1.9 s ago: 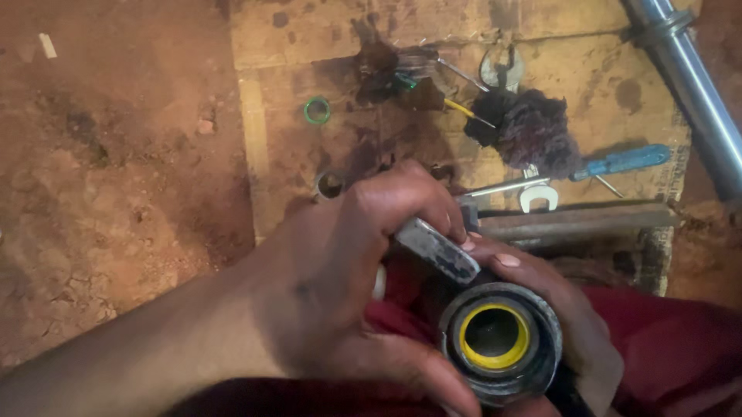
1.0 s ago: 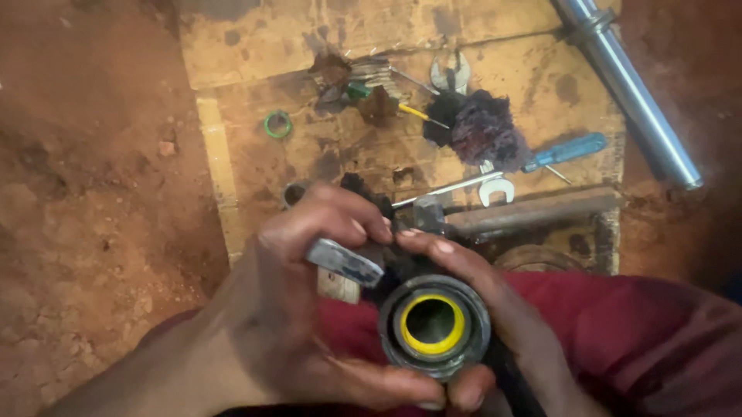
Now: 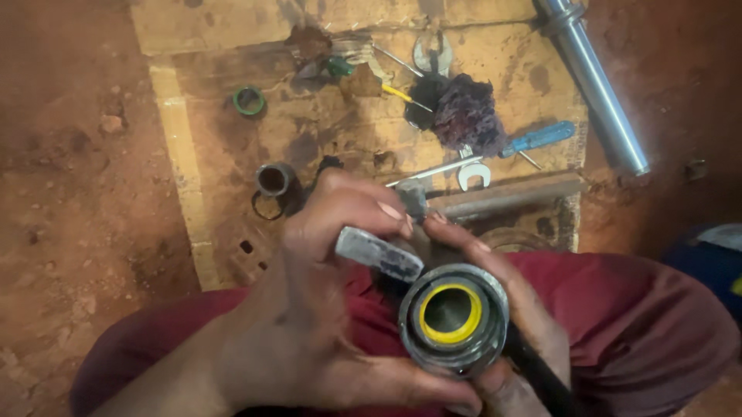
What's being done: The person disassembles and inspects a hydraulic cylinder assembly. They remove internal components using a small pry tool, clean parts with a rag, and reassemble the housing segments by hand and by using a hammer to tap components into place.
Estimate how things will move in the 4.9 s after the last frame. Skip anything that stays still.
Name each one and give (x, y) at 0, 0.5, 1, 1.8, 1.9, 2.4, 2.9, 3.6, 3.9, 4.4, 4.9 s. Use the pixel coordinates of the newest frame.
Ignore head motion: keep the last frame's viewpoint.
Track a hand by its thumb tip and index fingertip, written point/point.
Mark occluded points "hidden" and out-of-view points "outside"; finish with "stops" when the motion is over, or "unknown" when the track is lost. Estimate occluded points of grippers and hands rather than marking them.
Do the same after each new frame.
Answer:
black metal hydraulic cylinder housing with yellow seal and two rods: (450, 313) (451, 306) (444, 302) (411, 277) (412, 287) (401, 280) (403, 281) (393, 292) (390, 294) (385, 297) (366, 297)
green-handled flat screwdriver: (385, 87) (385, 87) (385, 87) (385, 87) (385, 87) (385, 87) (375, 88) (692, 176) (681, 242) (619, 241) (619, 265)
left hand: (452, 399)/(393, 220) (449, 377)/(387, 223) (449, 368)/(366, 219) (423, 353)/(302, 206) (425, 375)/(314, 212) (431, 329)/(297, 213) (433, 333)/(295, 208) (425, 347)/(287, 228) (425, 354)/(287, 223) (424, 360)/(276, 229) (412, 360)/(258, 233)
right hand: (489, 359)/(455, 234) (488, 354)/(481, 244) (481, 347)/(459, 231) (444, 319)/(426, 201) (450, 333)/(429, 213) (489, 373)/(432, 201) (385, 110)/(390, 89) outside outside outside outside

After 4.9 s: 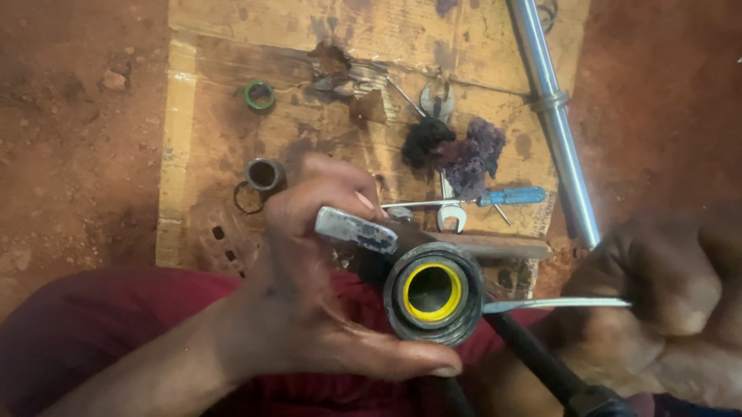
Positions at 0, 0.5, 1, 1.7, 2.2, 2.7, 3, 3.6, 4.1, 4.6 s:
black metal hydraulic cylinder housing with yellow seal and two rods: (431, 291) (452, 297) (447, 291) (445, 292) (445, 281) (447, 276) (466, 271) (512, 316) (488, 302) (476, 303)
green-handled flat screwdriver: (620, 302) (596, 299) (646, 301) (634, 285) (633, 317) (593, 302) (584, 285) (628, 328) (580, 317) (580, 318)
thin black O-ring: hidden (471, 307) (455, 299) (450, 300) (458, 291) (463, 289) (479, 280) hidden hidden hidden
left hand: (443, 362)/(364, 209) (459, 371)/(378, 228) (453, 361)/(367, 228) (452, 361)/(364, 223) (456, 358)/(366, 217) (463, 356)/(383, 218) (468, 359)/(449, 217) (452, 304)/(441, 269) (450, 329)/(453, 262) (440, 328)/(465, 246)
right hand: outside/(721, 334) (740, 308)/(713, 334) outside/(737, 342) (730, 316)/(725, 328) (731, 330)/(735, 336) (735, 332)/outside (734, 317)/outside outside outside outside

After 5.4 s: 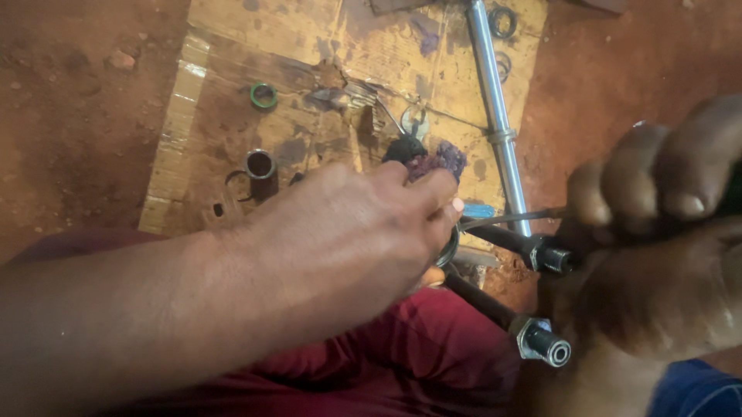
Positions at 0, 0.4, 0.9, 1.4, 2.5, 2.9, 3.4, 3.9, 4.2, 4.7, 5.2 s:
black metal hydraulic cylinder housing with yellow seal and two rods: (450, 250) (450, 255) (443, 245) (440, 242) (466, 232) (468, 223) (458, 221) (475, 218) (480, 244) (478, 229) (445, 219)
green-handled flat screwdriver: (556, 213) (535, 215) (497, 201) (494, 213) (465, 212) (425, 199) stops
thin black O-ring: hidden hidden hidden hidden (455, 262) (462, 256) (507, 247) (479, 227) (474, 235) (473, 237) (436, 201)
left hand: (407, 249)/(424, 217) (405, 262)/(416, 244) (413, 252)/(423, 231) (395, 233)/(441, 198) (463, 268)/(490, 192) (474, 258)/(489, 175) (499, 239)/(449, 164) (457, 184)/(451, 169) (452, 233)/(443, 215) (455, 268)/(436, 246) (428, 277)/(411, 229)
right hand: outside/(714, 197) outside/(689, 212) outside/(604, 139) outside/(591, 156) (473, 168)/(484, 149) (445, 276)/(450, 245) (513, 279)/(495, 274) (503, 243)/(473, 241) (499, 238)/(469, 252) (496, 225)/(465, 254) (471, 202)/(454, 241)

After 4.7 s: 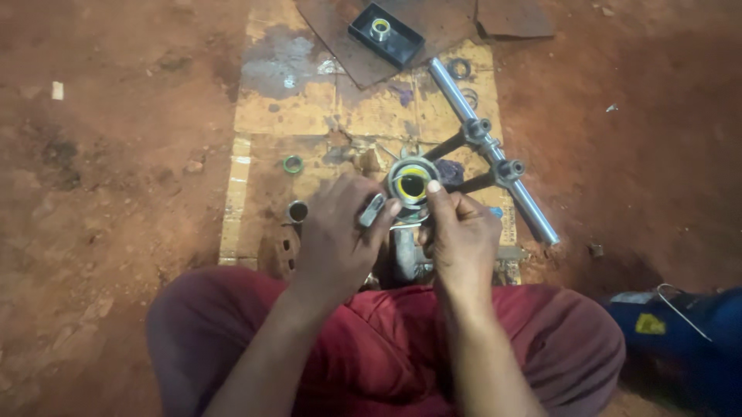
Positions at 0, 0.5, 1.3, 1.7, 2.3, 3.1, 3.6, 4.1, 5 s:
black metal hydraulic cylinder housing with yellow seal and two rods: (413, 185) (387, 184) (400, 189) (401, 195) (395, 177) (394, 174) (394, 177) (401, 192) (400, 183)
thin black O-ring: (413, 192) (388, 185) (399, 188) (398, 187) (398, 175) hidden hidden hidden hidden
left hand: (397, 206)/(380, 196) (381, 216)/(352, 180) (405, 246)/(370, 204) (398, 174)/(404, 153) (382, 160)/(383, 155) (383, 199)/(389, 147) (389, 208)/(394, 152) (398, 205)/(391, 160) (399, 213)/(396, 156)
right hand: (434, 187)/(423, 216) (411, 177)/(412, 209) (413, 169)/(425, 159) (408, 165)/(425, 169) (403, 204)/(419, 145) (401, 200)/(414, 155) (401, 204)/(416, 158) (413, 189)/(419, 177) (416, 215)/(426, 172)

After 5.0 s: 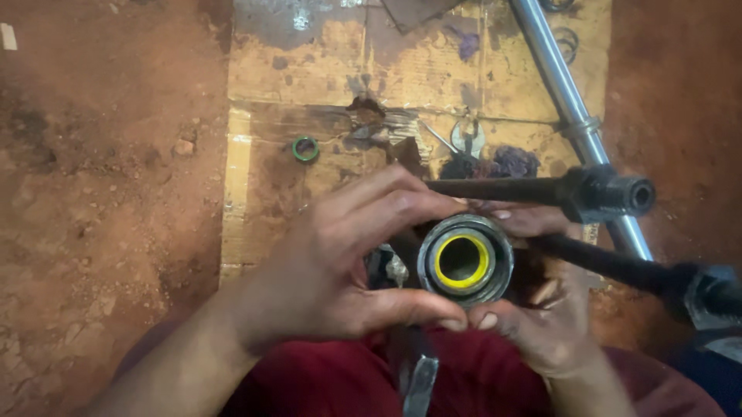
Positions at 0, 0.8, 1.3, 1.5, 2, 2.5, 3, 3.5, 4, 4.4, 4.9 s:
black metal hydraulic cylinder housing with yellow seal and two rods: (461, 262) (457, 260) (458, 264) (461, 273) (442, 276) (438, 288) (429, 291) (422, 308) (413, 303) (413, 291) (408, 269)
left hand: (456, 336)/(461, 222) (456, 345)/(469, 168) (462, 340)/(470, 177) (470, 355)/(467, 181) (472, 353)/(473, 195) (473, 361)/(454, 214) (456, 382)/(446, 222) (444, 368)/(429, 242) (429, 355)/(425, 245) (434, 339)/(434, 228) (433, 317)/(424, 208)
right hand: (482, 319)/(507, 229) (482, 320)/(494, 210) (496, 246)/(496, 218) (490, 251)/(497, 224) (465, 249)/(467, 225) (489, 342)/(460, 207) (467, 357)/(477, 214) (446, 353)/(463, 261) (459, 335)/(459, 255) (452, 330)/(449, 242) (491, 226)/(503, 214)

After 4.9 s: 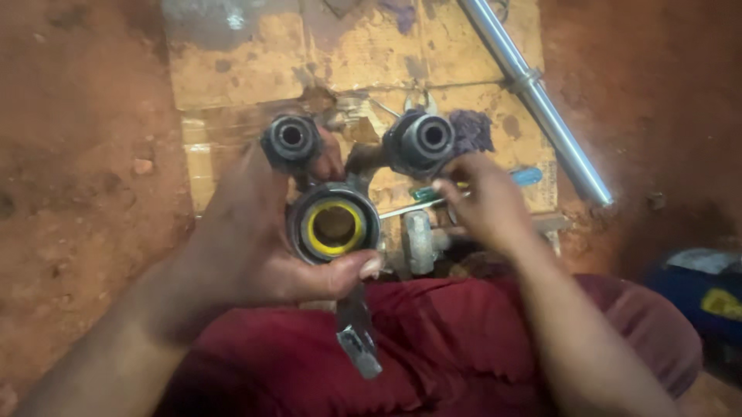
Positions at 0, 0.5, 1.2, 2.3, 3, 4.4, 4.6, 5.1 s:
black metal hydraulic cylinder housing with yellow seal and two rods: (335, 226) (316, 225) (314, 236) (289, 234) (280, 206) (283, 201) (276, 203) (294, 214)
dirty purple rag: (470, 132) (470, 132) (470, 132) hidden hidden (446, 143) (450, 136) (425, 206)
left hand: (369, 267)/(336, 166) (358, 252)/(306, 154) (365, 275)/(294, 157) (328, 253)/(259, 151) (305, 224)/(251, 152) (288, 185)/(255, 149) (272, 182)/(245, 150) (249, 195)/(266, 142)
right hand: (441, 189)/(452, 176) (412, 201)/(422, 178) (359, 250)/(332, 150) (373, 226)/(364, 176) (405, 42)/(420, 32) (454, 158)/(451, 137) (450, 138)/(472, 141) (425, 195)/(423, 171)

